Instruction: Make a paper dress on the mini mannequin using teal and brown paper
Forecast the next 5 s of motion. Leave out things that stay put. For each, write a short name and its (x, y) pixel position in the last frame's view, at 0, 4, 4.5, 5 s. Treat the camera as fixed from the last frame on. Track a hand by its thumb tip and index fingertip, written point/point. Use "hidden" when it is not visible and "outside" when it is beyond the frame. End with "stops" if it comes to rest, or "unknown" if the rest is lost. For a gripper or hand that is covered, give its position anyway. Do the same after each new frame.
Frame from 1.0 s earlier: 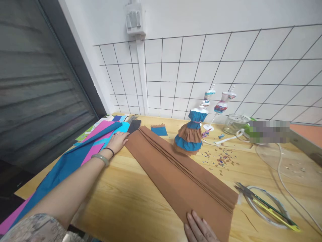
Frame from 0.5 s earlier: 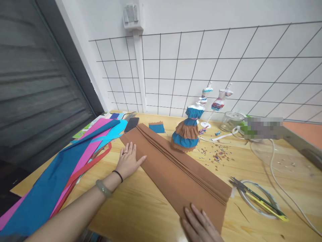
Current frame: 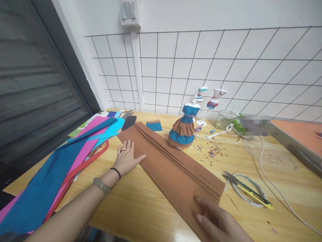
left hand: (144, 155)/(132, 142) (139, 148)/(128, 139) (135, 143)/(123, 136) (151, 160)/(141, 147)

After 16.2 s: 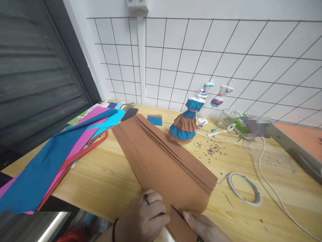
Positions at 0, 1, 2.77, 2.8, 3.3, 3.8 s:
black scissors: (183, 218) (179, 212) (174, 205) stops
right hand: (187, 217)/(176, 209) (181, 203)/(173, 205) (174, 195)/(166, 197) (174, 195)/(166, 197) (174, 196)/(164, 197) (171, 194)/(167, 207)

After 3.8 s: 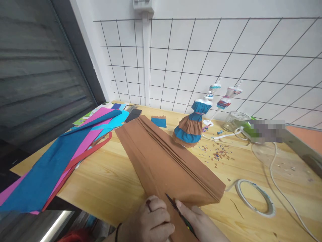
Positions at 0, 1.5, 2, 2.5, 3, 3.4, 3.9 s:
black scissors: (178, 210) (173, 203) (170, 200) (169, 198) (167, 196) (167, 196) (164, 192)
right hand: (176, 200)/(171, 213) (169, 191)/(162, 210) (166, 189)/(165, 211) (164, 186)/(161, 205) (163, 184)/(163, 203) (162, 184)/(162, 202) (159, 181)/(160, 201)

